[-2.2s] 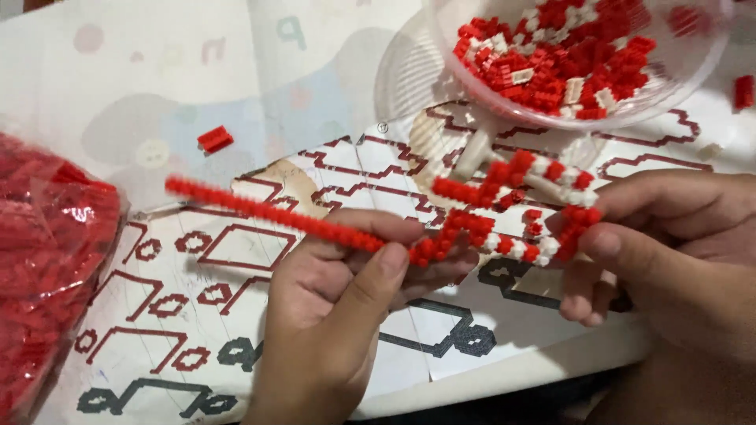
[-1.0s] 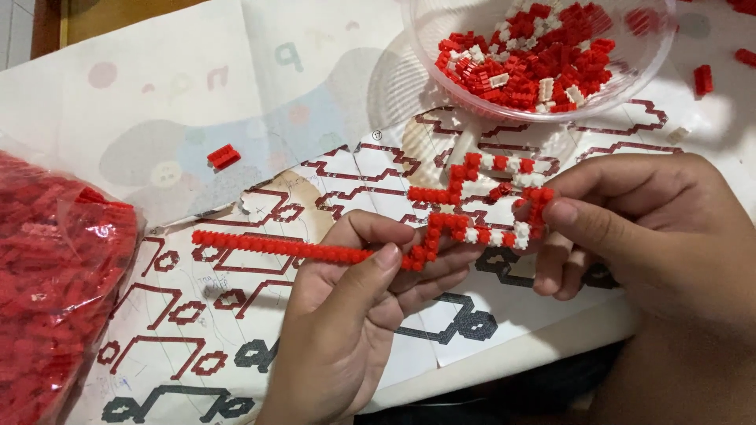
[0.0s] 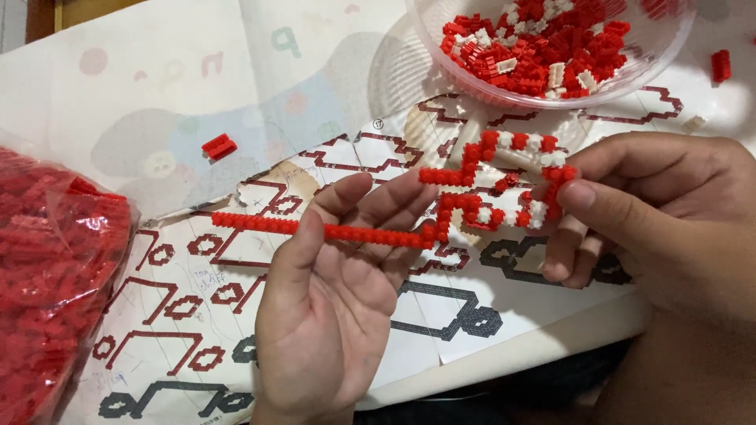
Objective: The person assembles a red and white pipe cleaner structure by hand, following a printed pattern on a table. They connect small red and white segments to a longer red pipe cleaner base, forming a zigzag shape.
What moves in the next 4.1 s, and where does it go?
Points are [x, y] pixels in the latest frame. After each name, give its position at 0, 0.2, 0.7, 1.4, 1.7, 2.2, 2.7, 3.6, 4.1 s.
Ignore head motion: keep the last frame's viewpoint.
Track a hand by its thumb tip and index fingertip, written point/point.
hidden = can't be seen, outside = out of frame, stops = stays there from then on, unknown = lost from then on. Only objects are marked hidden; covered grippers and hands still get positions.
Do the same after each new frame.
left hand: [314, 213]/[368, 185] [315, 217]/[370, 191] [327, 220]/[366, 200] [326, 220]/[364, 205] [327, 220]/[363, 206] [330, 221]/[363, 208] [335, 225]/[367, 209] [338, 225]/[371, 212] [338, 223]/[379, 209]
right hand: [555, 183]/[547, 199] [557, 184]/[549, 197] [569, 172]/[548, 206] [557, 203]/[546, 184] [560, 192]/[547, 186] [564, 185]/[551, 183] [560, 181]/[543, 189] [566, 177]/[548, 186] [564, 174]/[556, 184]

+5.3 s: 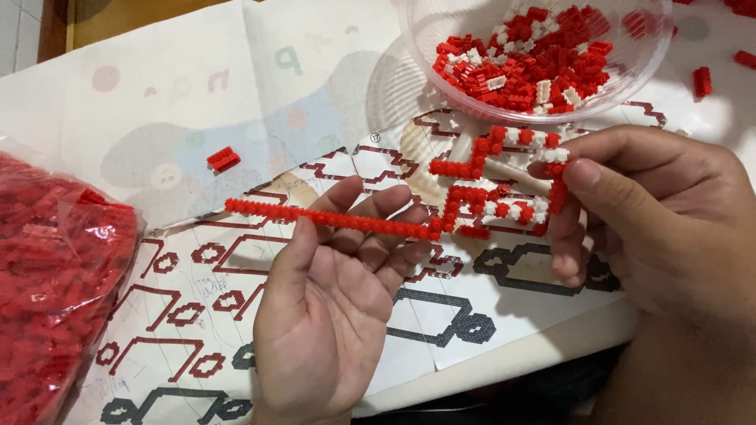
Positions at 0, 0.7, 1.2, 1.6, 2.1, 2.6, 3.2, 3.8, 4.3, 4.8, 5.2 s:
left hand: [305, 224]/[360, 183] [310, 222]/[365, 190] [310, 224]/[367, 196] [313, 227]/[367, 198] [234, 252]/[315, 168] [325, 246]/[341, 212] [333, 244]/[350, 212] [333, 247]/[352, 220] [337, 249]/[354, 228] [351, 268]/[367, 247] [392, 284]/[353, 254]
right hand: [571, 167]/[558, 174] [567, 166]/[556, 166] [568, 166]/[558, 171] [570, 167]/[555, 168] [581, 159]/[570, 171] [590, 173]/[576, 183] [575, 174]/[556, 172] [575, 175]/[561, 177] [568, 178]/[549, 179] [557, 193]/[540, 184] [498, 297]/[493, 298]

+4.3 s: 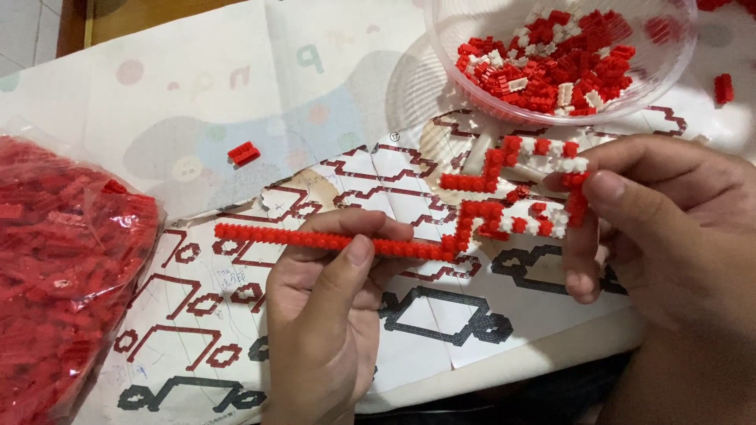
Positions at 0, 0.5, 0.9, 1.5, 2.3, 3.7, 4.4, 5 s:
left hand: [361, 242]/[376, 223] [378, 260]/[392, 240] [416, 278]/[376, 247] [414, 275]/[350, 273] [393, 253]/[374, 243] [415, 263]/[383, 241] [415, 263]/[385, 239] [297, 225]/[358, 193]
right hand: [591, 178]/[570, 179] [580, 193]/[562, 184] [517, 295]/[511, 296] [505, 311]/[503, 317] [555, 211]/[535, 211] [544, 208]/[528, 210] [542, 212]/[529, 210] [564, 183]/[559, 201]

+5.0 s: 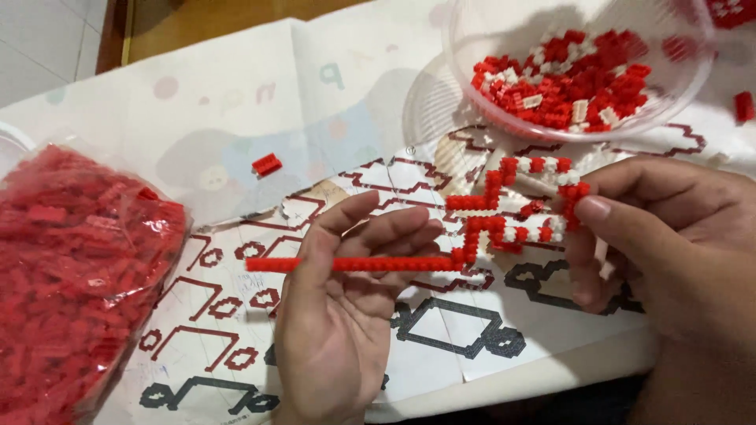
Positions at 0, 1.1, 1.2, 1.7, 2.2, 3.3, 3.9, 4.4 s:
left hand: [317, 232]/[375, 202] [271, 232]/[342, 188] [310, 231]/[364, 194] [390, 246]/[386, 214] [408, 272]/[399, 237] [426, 276]/[394, 252] [420, 278]/[398, 260] [419, 276]/[398, 258]
right hand: [578, 197]/[573, 215] [612, 168]/[602, 181] [607, 169]/[601, 184] [584, 205]/[574, 214] [575, 207]/[567, 217] [564, 222]/[569, 233] [557, 224]/[562, 235] [556, 223]/[558, 238]

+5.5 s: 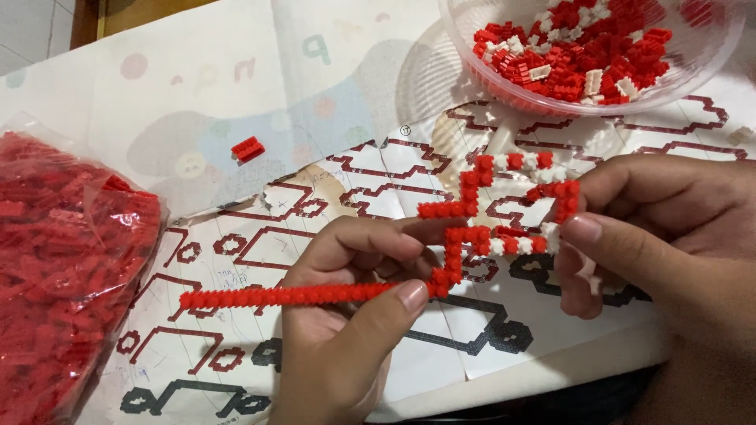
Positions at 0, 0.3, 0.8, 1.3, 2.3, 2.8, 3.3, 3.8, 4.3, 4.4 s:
left hand: [423, 287]/[409, 253] [414, 285]/[417, 244] [408, 283]/[416, 239] [409, 282]/[425, 239] [408, 287]/[412, 234] [410, 286]/[411, 238] [410, 293]/[400, 254] [397, 290]/[391, 248] stops
right hand: [555, 214]/[565, 234] [553, 212]/[557, 230] [553, 212]/[561, 232] [555, 214]/[561, 235] [551, 223]/[553, 238] [550, 223]/[552, 244] [546, 230]/[550, 257] [545, 226]/[541, 253] [539, 222]/[535, 249] [538, 226]/[535, 253]

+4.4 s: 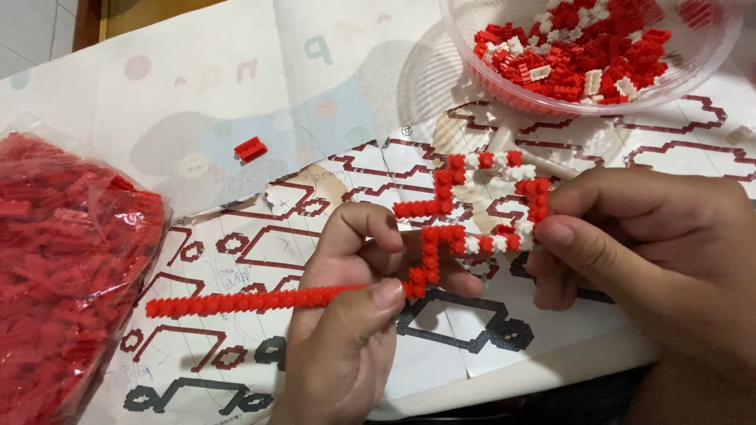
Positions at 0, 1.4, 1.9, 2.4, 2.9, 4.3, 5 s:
left hand: [399, 286]/[398, 248] [402, 288]/[402, 244] [410, 290]/[406, 246] [412, 279]/[405, 241] [407, 278]/[401, 241] [412, 280]/[409, 221] [407, 275]/[408, 217]
right hand: [538, 224]/[536, 251] [538, 223]/[530, 265] [543, 222]/[534, 283] [550, 222]/[533, 281] [540, 239]/[518, 262] [548, 217]/[530, 238] [576, 208]/[545, 187]

